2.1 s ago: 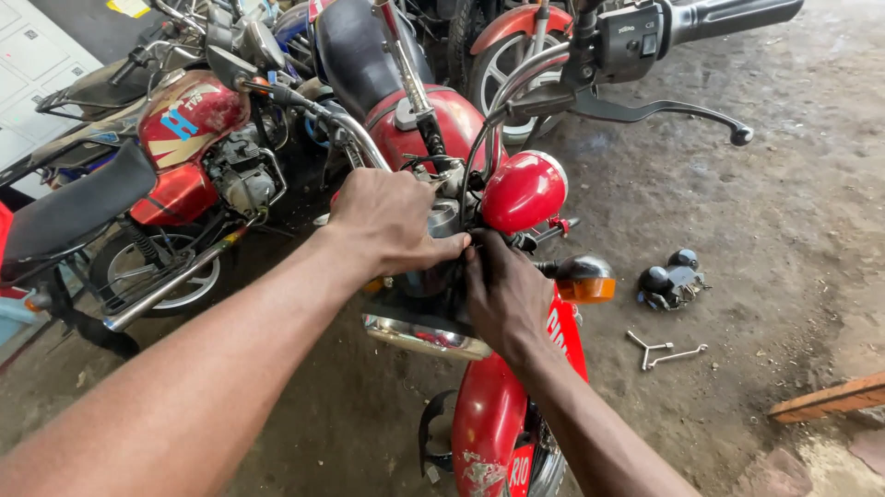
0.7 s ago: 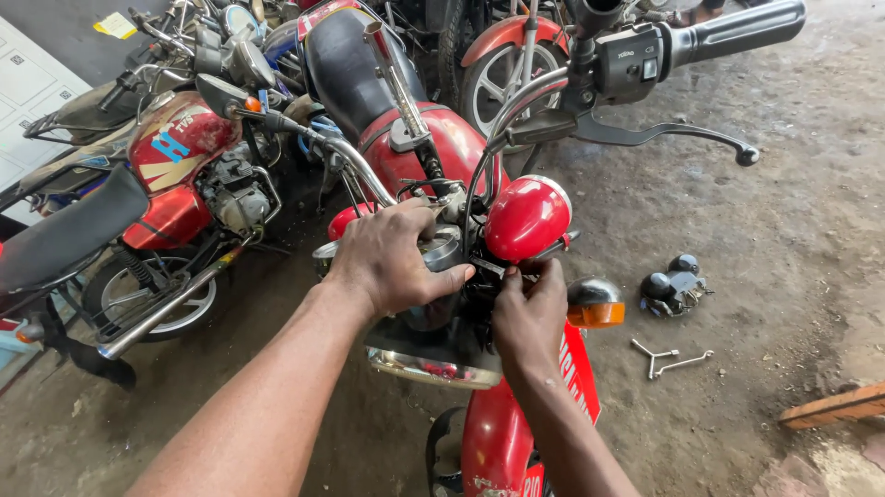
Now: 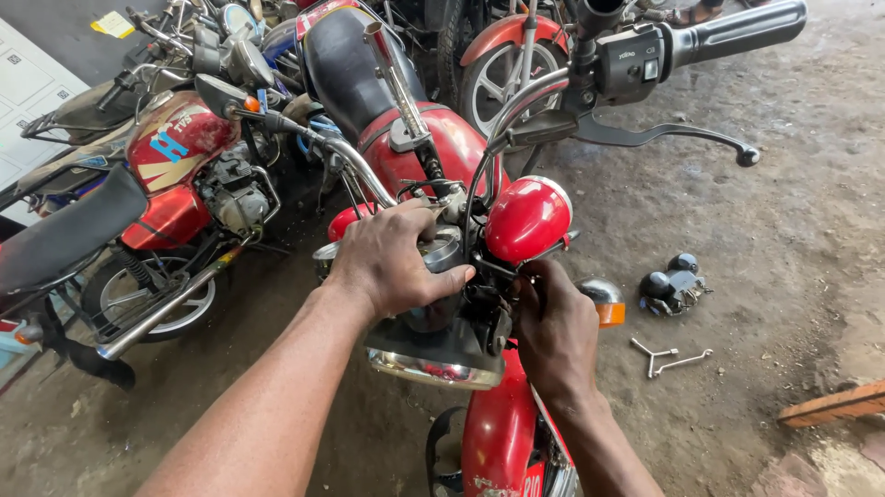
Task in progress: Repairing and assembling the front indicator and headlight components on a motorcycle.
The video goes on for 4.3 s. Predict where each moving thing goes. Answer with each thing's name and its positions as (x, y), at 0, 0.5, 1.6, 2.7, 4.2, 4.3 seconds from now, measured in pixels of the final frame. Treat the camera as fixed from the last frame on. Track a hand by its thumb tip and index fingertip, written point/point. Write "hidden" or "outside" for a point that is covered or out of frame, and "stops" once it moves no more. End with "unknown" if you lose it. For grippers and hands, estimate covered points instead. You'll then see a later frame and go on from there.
right hand: (523, 279)/(521, 272) (528, 273)/(516, 279) (496, 252)/(508, 258) (472, 297)/(470, 282) (523, 264)/(524, 260) (520, 265)/(519, 261)

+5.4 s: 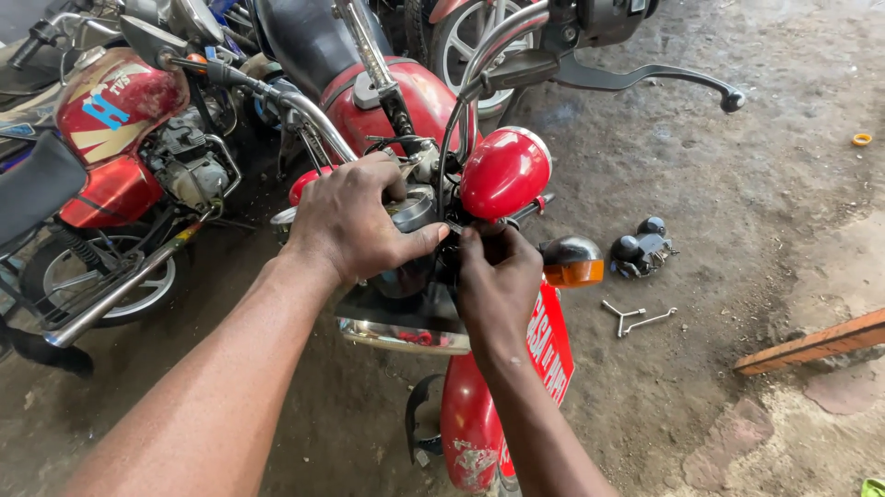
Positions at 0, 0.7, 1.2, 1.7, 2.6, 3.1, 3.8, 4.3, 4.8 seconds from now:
right hand: (470, 233)/(465, 231) (456, 254)/(455, 238) (488, 229)/(480, 236) (503, 227)/(499, 225) (501, 230)/(498, 224) (463, 230)/(462, 222) (456, 242)/(454, 232) (491, 241)/(488, 222) (488, 239)/(488, 221)

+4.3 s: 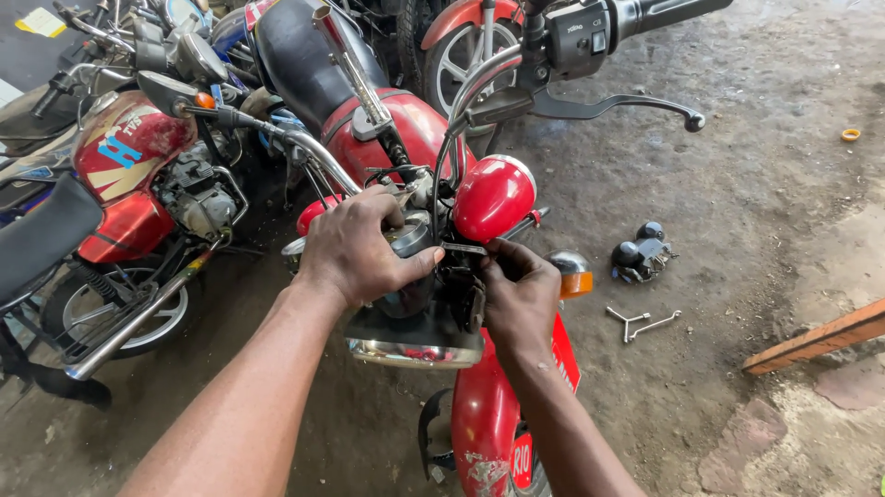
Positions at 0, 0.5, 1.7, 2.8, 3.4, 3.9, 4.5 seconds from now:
right hand: (484, 260)/(481, 243) (481, 259)/(479, 242) (475, 258)/(470, 249) (467, 245)/(467, 256) (438, 278)/(433, 267) (457, 274)/(454, 262) (484, 249)/(482, 242)

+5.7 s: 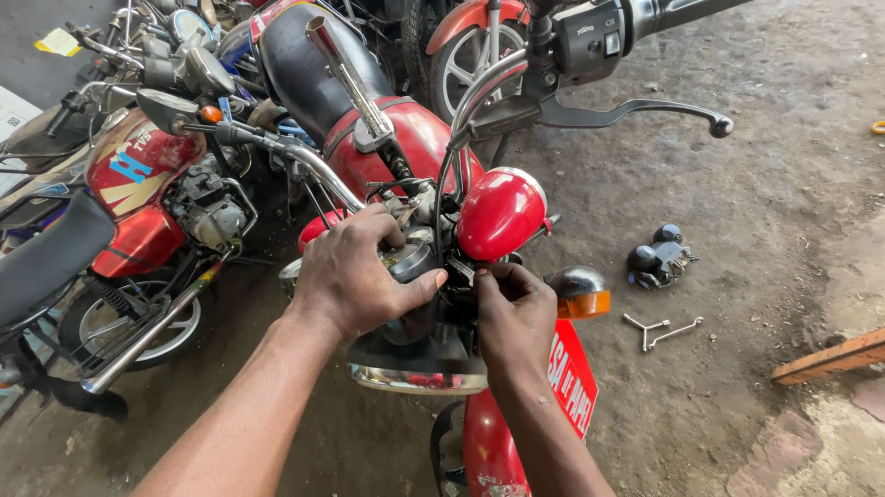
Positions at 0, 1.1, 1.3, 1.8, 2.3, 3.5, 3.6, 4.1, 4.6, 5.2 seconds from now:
small silver open-end wrench: (466, 271) (453, 277) (489, 265) (478, 266) (474, 264) hidden hidden hidden (475, 264) (478, 262)
right hand: (478, 275)/(470, 275) (460, 304)/(466, 303) (511, 273)/(504, 266) (500, 263)/(490, 261) (499, 262)/(506, 262) (450, 311)/(447, 274) (446, 309)/(444, 281) (479, 283)/(466, 281) (500, 266)/(498, 272) (497, 255)/(493, 264)

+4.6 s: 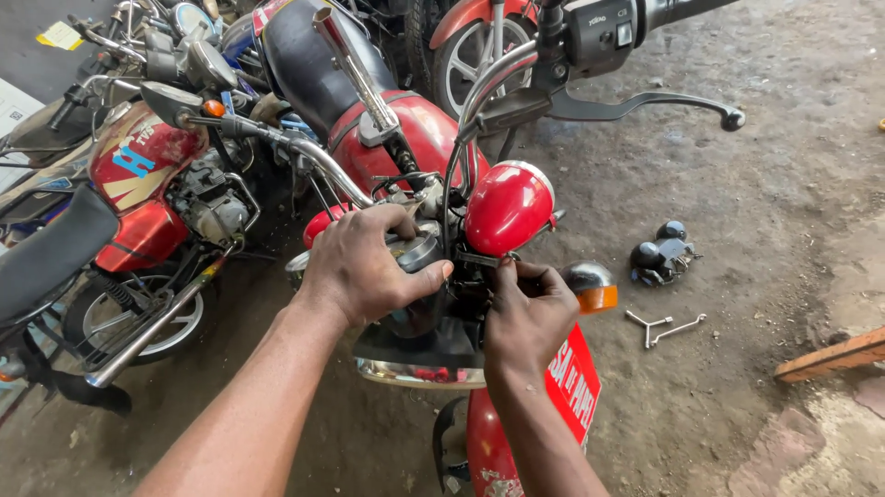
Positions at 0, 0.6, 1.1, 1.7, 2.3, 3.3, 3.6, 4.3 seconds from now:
small silver open-end wrench: (483, 260) (486, 258) (465, 268) (472, 261) (489, 261) (459, 274) (486, 265) (483, 258)
right hand: (508, 261)/(506, 267) (505, 250)/(500, 259) (458, 283)/(475, 284) (485, 281)/(470, 269) (519, 252)/(518, 251) (468, 293)/(463, 295) (510, 271)/(516, 254) (506, 252)/(506, 248)

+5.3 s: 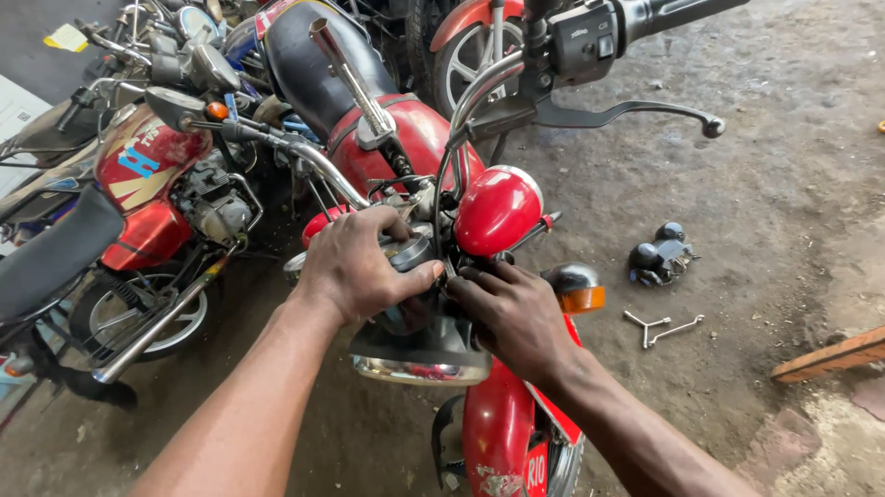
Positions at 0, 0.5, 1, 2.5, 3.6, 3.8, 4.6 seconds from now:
small silver open-end wrench: (451, 272) (474, 263) (478, 264) (449, 271) (476, 263) (473, 263) (478, 269)
right hand: (468, 305)/(450, 288) (484, 272)/(491, 264) (506, 255)/(509, 254) (450, 298)/(455, 286) (504, 254)/(503, 252) (498, 257)/(493, 255) (499, 261)/(494, 258)

